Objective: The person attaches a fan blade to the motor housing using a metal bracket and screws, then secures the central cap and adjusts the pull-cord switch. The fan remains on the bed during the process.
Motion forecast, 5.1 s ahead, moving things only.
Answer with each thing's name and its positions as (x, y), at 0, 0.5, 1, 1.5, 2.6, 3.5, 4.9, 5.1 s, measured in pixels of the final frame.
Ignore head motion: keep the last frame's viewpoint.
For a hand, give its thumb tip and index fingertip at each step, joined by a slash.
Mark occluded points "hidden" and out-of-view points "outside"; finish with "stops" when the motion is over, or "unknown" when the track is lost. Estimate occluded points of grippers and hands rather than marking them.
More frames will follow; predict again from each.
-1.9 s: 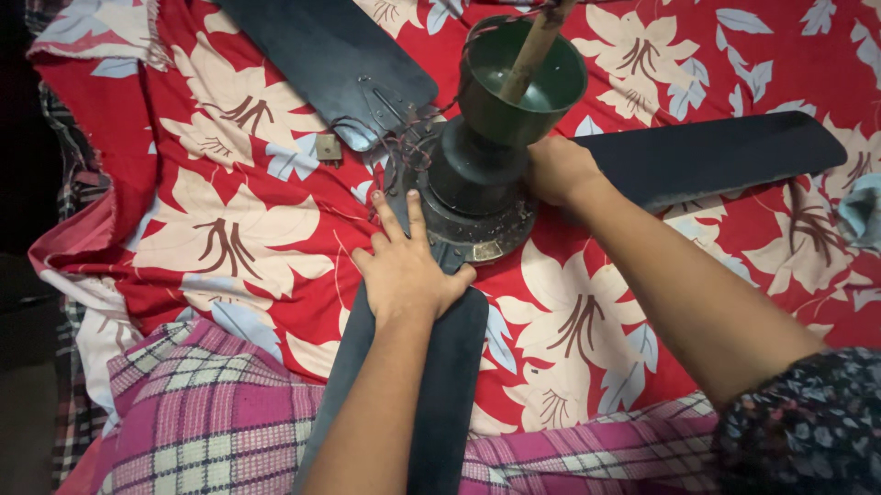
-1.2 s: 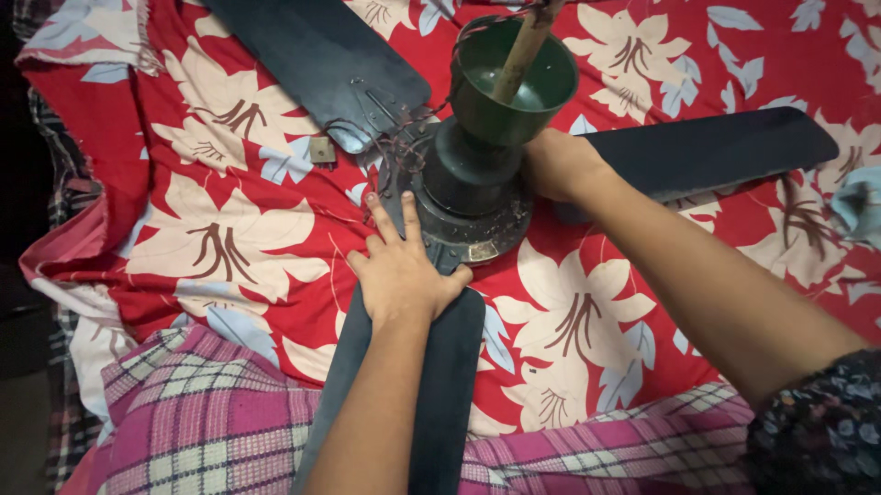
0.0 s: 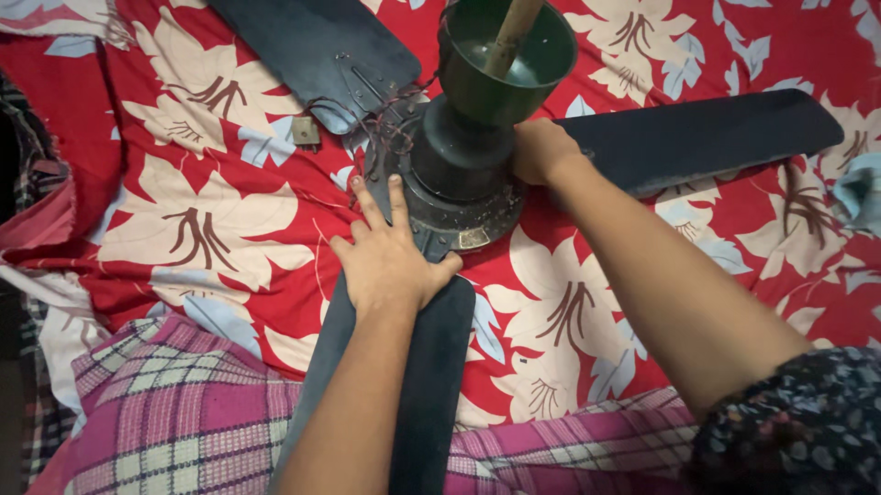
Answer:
dark three-blade ceiling fan: (457, 166) (456, 166) (457, 168) (458, 168) (456, 168) (458, 160) (502, 246) (508, 275)
left hand: (457, 261)/(386, 172) (458, 264)/(385, 172) (458, 265)/(386, 173) (458, 263)/(385, 172) (457, 264)/(388, 174) (450, 266)/(386, 173) (464, 335)/(416, 245) (429, 266)/(399, 231)
right hand: (516, 154)/(515, 149) (518, 147)/(524, 151) (524, 176)/(529, 163) (520, 173)/(521, 162) (524, 180)/(524, 165) (522, 132)/(528, 126) (578, 229)/(588, 215) (611, 195)/(609, 172)

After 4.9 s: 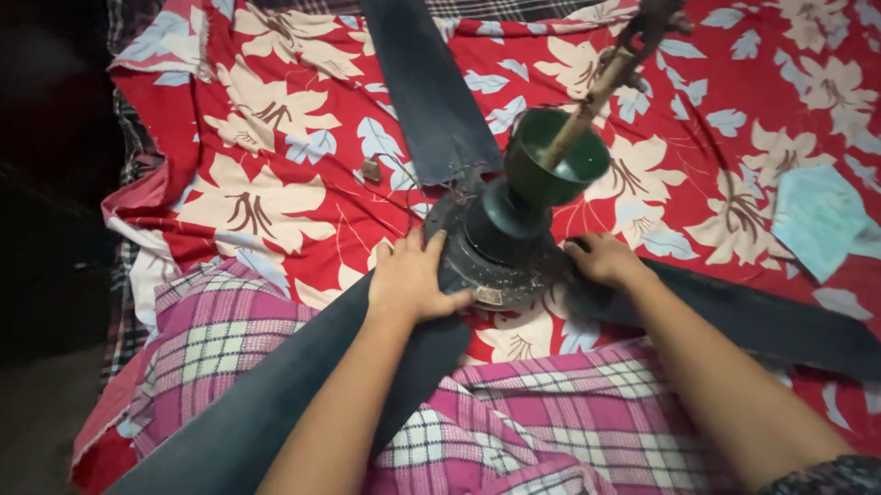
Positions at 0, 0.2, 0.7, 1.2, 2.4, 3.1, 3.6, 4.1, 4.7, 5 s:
dark three-blade ceiling fan: (501, 239) (502, 247) (525, 266) (528, 270) (524, 263) (518, 259) (524, 254) (528, 257) stops
thin twisted power cord with plug: (434, 186) (434, 186) (528, 126) (527, 163) (532, 156) (536, 145) (545, 147) (541, 142) (553, 140) (550, 141)
left hand: (468, 302)/(436, 233) (444, 234)/(424, 210) (545, 136)/(532, 116) (536, 156)/(530, 159) (559, 163)/(537, 138) (548, 140)/(539, 148) (549, 154)/(546, 151) (549, 147)/(544, 154) (550, 145)/(540, 147) (554, 146)/(549, 152)
right hand: (569, 248)/(579, 241) (590, 212)/(590, 199) (594, 95)/(590, 85) (571, 107)/(597, 99) (546, 131)/(578, 138) (550, 132)/(588, 133) (571, 133)/(572, 108) (552, 137)/(598, 133) (559, 133)/(599, 128) (562, 130)/(595, 123)

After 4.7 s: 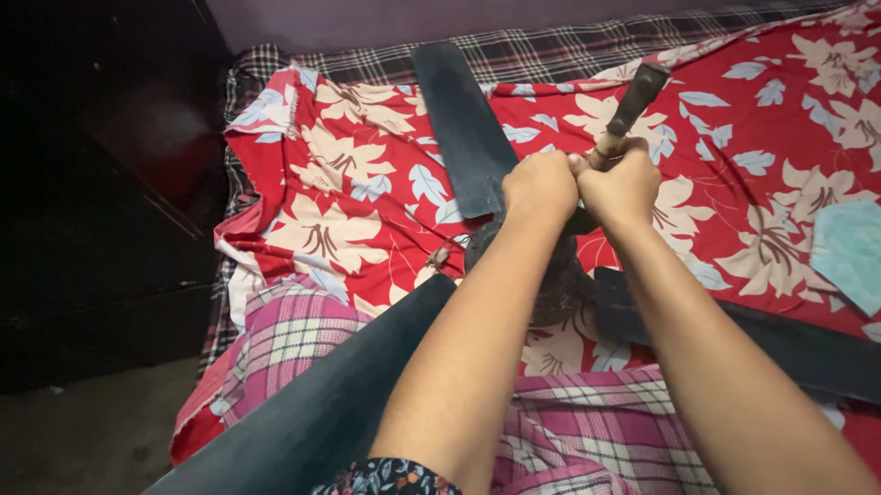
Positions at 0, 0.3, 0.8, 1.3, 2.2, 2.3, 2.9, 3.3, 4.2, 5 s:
dark three-blade ceiling fan: (553, 264) (549, 264) (546, 263) (546, 265) (545, 261) (547, 261) (548, 265) (545, 255) (534, 257) (533, 259)
thin twisted power cord with plug: (575, 170) (572, 171) (566, 176) (570, 171) (564, 178) (565, 178) (563, 168) (567, 166) (555, 161) (559, 170)
right hand: (571, 159)/(608, 153) (574, 156)/(604, 150) (567, 170)/(602, 171) (568, 173)/(586, 150) (577, 168)/(596, 150) (577, 167)/(596, 153) (566, 159)/(583, 147) (572, 170)/(585, 152) (567, 168)/(582, 155) (555, 173)/(590, 170)

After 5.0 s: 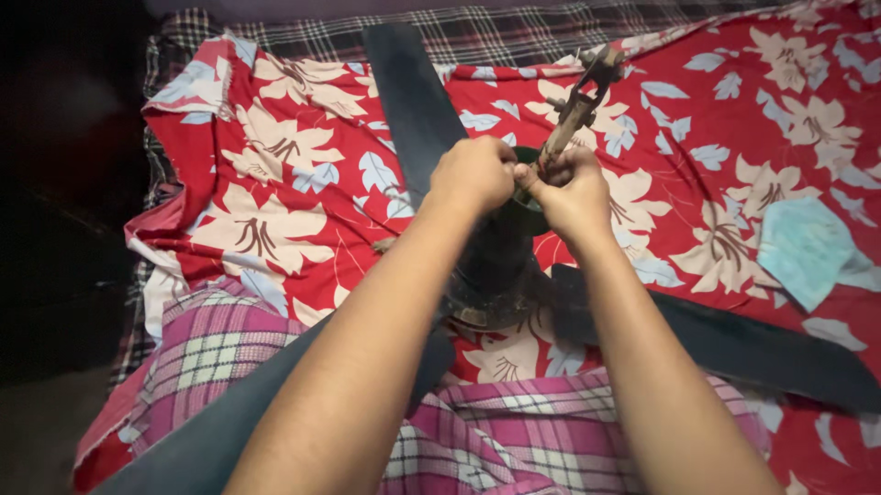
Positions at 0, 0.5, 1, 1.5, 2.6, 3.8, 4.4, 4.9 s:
thin twisted power cord with plug: (520, 168) (529, 177) (529, 191) (523, 186) (524, 186) (534, 175) (507, 179) (454, 180)
left hand: (518, 170)/(511, 162) (525, 186)/(492, 167) (505, 184)/(490, 182) (510, 198)/(504, 191) (501, 209)/(507, 189) (509, 181)/(478, 166) (471, 195)/(462, 206) (378, 217)/(378, 216)
right hand: (516, 171)/(552, 168) (556, 177)/(553, 141) (535, 174)/(550, 165) (552, 160)/(553, 134) (529, 167)/(556, 159) (551, 171)/(555, 134) (550, 168)/(547, 147) (550, 166)/(550, 147)

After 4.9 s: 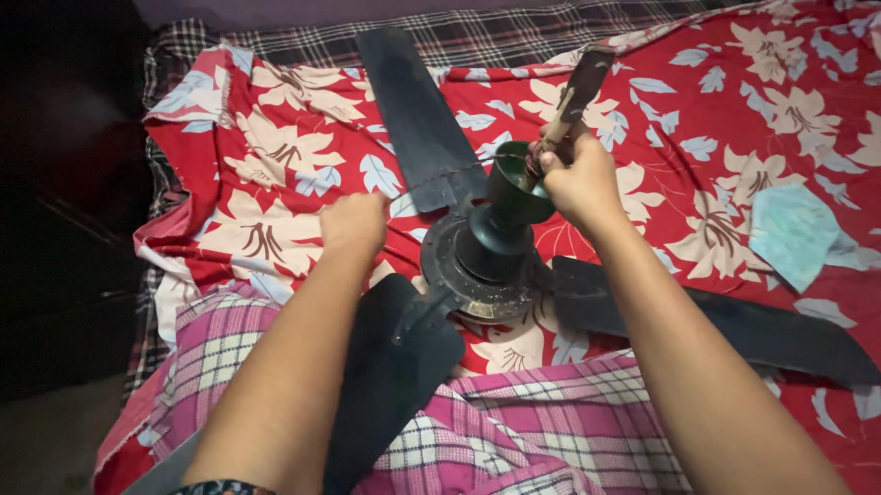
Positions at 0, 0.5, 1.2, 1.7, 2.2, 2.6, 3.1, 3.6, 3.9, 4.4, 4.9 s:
thin twisted power cord with plug: (452, 172) (435, 125) (484, 152) (521, 180) (520, 157) (522, 170) (513, 167) (514, 162) (513, 154) (529, 151) (522, 161)
left hand: (379, 210)/(378, 209) (384, 128)/(363, 171) (447, 142)/(427, 156) (471, 168)/(451, 178) (490, 183)/(484, 171) (511, 196)/(502, 188) (491, 204)/(486, 196) (505, 196)/(498, 181) (490, 193)/(487, 184) (513, 188)/(505, 167) (507, 194)/(501, 168)
right hand: (546, 154)/(545, 136) (540, 160)/(550, 145) (543, 152)/(565, 133) (552, 141)/(556, 126) (538, 157)/(569, 135) (540, 164)/(547, 154) (537, 163)/(537, 151) (526, 153)/(561, 142) (533, 167)/(541, 140) (525, 173)/(568, 143) (530, 158)/(565, 147)

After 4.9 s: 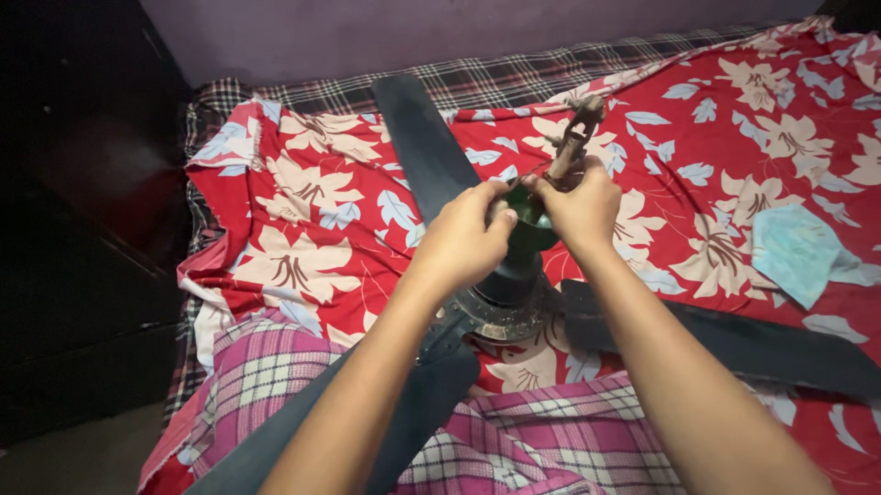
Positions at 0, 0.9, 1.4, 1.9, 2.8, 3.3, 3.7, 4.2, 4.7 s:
dark three-blade ceiling fan: (508, 279) (502, 282) (498, 273) (498, 273) (498, 273) (498, 273) (498, 273) (491, 278) (491, 274)
thin twisted power cord with plug: (523, 183) (528, 180) (531, 192) (536, 182) (544, 184) (560, 172) (565, 156) (563, 158) (546, 138)
left hand: (511, 213)/(504, 190) (529, 211)/(515, 184) (495, 197)/(493, 165) (504, 162)/(524, 140) (515, 170)/(521, 156) (539, 177)/(545, 173) (516, 169)/(509, 153) (539, 202)/(535, 187) (536, 214)/(538, 199)
right hand: (532, 180)/(564, 170) (534, 190)/(558, 193) (573, 180)/(561, 170) (563, 165)/(552, 168) (565, 196)/(580, 172) (576, 175)/(583, 156) (591, 153)/(593, 152) (578, 177)/(579, 168) (565, 155)/(572, 150)

